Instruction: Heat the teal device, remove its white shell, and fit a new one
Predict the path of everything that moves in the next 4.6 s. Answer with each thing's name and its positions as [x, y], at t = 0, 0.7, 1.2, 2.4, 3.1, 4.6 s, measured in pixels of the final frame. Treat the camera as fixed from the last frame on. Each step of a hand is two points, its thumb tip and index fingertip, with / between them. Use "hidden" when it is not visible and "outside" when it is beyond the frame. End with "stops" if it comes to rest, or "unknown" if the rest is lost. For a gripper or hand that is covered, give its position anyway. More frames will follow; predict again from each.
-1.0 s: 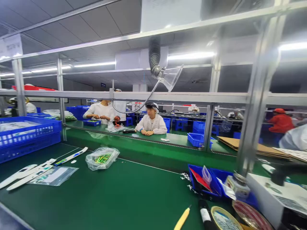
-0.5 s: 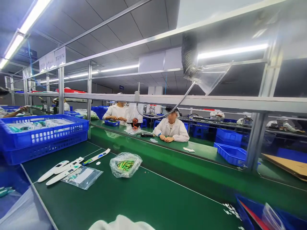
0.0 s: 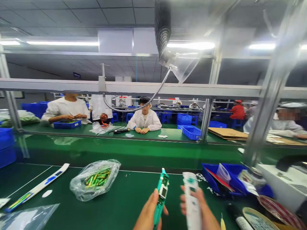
teal device body: [161, 198] [158, 185] [170, 211] [161, 208] [160, 203] [160, 210]
white device shell: [192, 201] [163, 183] [172, 219] [160, 212] [159, 209] [155, 212]
left hand: [157, 186]/[167, 205] [157, 194]/[156, 184] [174, 227]/[172, 204] [172, 208]/[167, 205] [161, 213]/[162, 194] [153, 195]/[160, 226]
right hand: [179, 188]/[176, 185] [159, 187]/[156, 187] [184, 175]/[171, 181] [163, 186]/[161, 184] [163, 189]/[159, 187] [166, 190]/[158, 185]

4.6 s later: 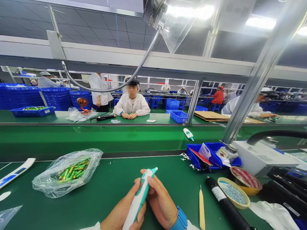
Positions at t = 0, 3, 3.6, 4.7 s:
teal device body: [142, 196] hidden [158, 193] [163, 198]
black electric screwdriver: [226, 204] outside [254, 200] [258, 209]
right hand: [149, 176]/[142, 171] [296, 186]/[277, 178] [248, 190]/[236, 180] [232, 199]/[223, 184]

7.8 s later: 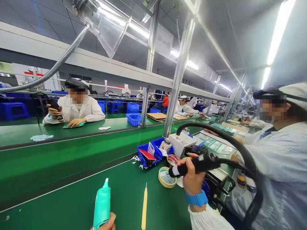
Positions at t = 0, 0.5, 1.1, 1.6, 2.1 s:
black electric screwdriver: [196, 165] [188, 160] [186, 178] [163, 193] [164, 199]
right hand: [187, 156]/[190, 154] [179, 153]/[183, 151] [185, 167]/[182, 165] [164, 181]/[159, 178] [166, 188]/[161, 182]

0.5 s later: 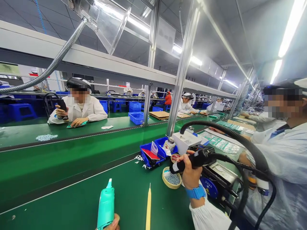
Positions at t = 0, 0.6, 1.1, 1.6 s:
black electric screwdriver: [193, 161] [193, 182] [168, 198] [170, 205]
right hand: [184, 153]/[188, 151] [192, 170]/[188, 167] [169, 185]/[164, 181] [171, 193]/[166, 185]

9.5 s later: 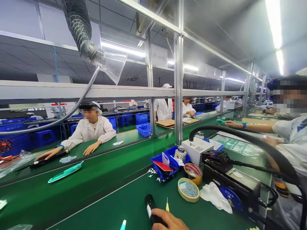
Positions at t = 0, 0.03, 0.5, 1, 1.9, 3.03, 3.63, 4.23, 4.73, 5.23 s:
teal device body: hidden hidden hidden outside [95, 209] outside outside outside outside outside
white device shell: hidden hidden hidden outside [92, 205] outside hidden hidden hidden hidden
black electric screwdriver: hidden hidden [164, 218] [145, 229] [145, 229] [145, 229] [161, 214] [173, 199] outside outside

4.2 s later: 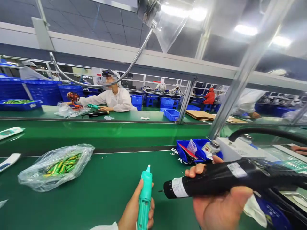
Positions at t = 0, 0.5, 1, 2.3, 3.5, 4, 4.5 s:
teal device body: [145, 199] [146, 202] [145, 202] [141, 193] [137, 191] [140, 191] [146, 196]
black electric screwdriver: [218, 179] [186, 187] [183, 188] [212, 197] [196, 219] [212, 224] outside
left hand: [143, 176]/[155, 182] [142, 178]/[154, 187] [142, 178]/[153, 188] [153, 193]/[146, 181] [149, 189]/[142, 178] [152, 191]/[147, 180] [163, 200]/[155, 187]
right hand: [250, 185]/[215, 157] [220, 201]/[182, 165] [221, 214]/[175, 169] outside/[199, 174] [223, 229]/[182, 201] outside/[200, 196] [262, 225]/[237, 205]

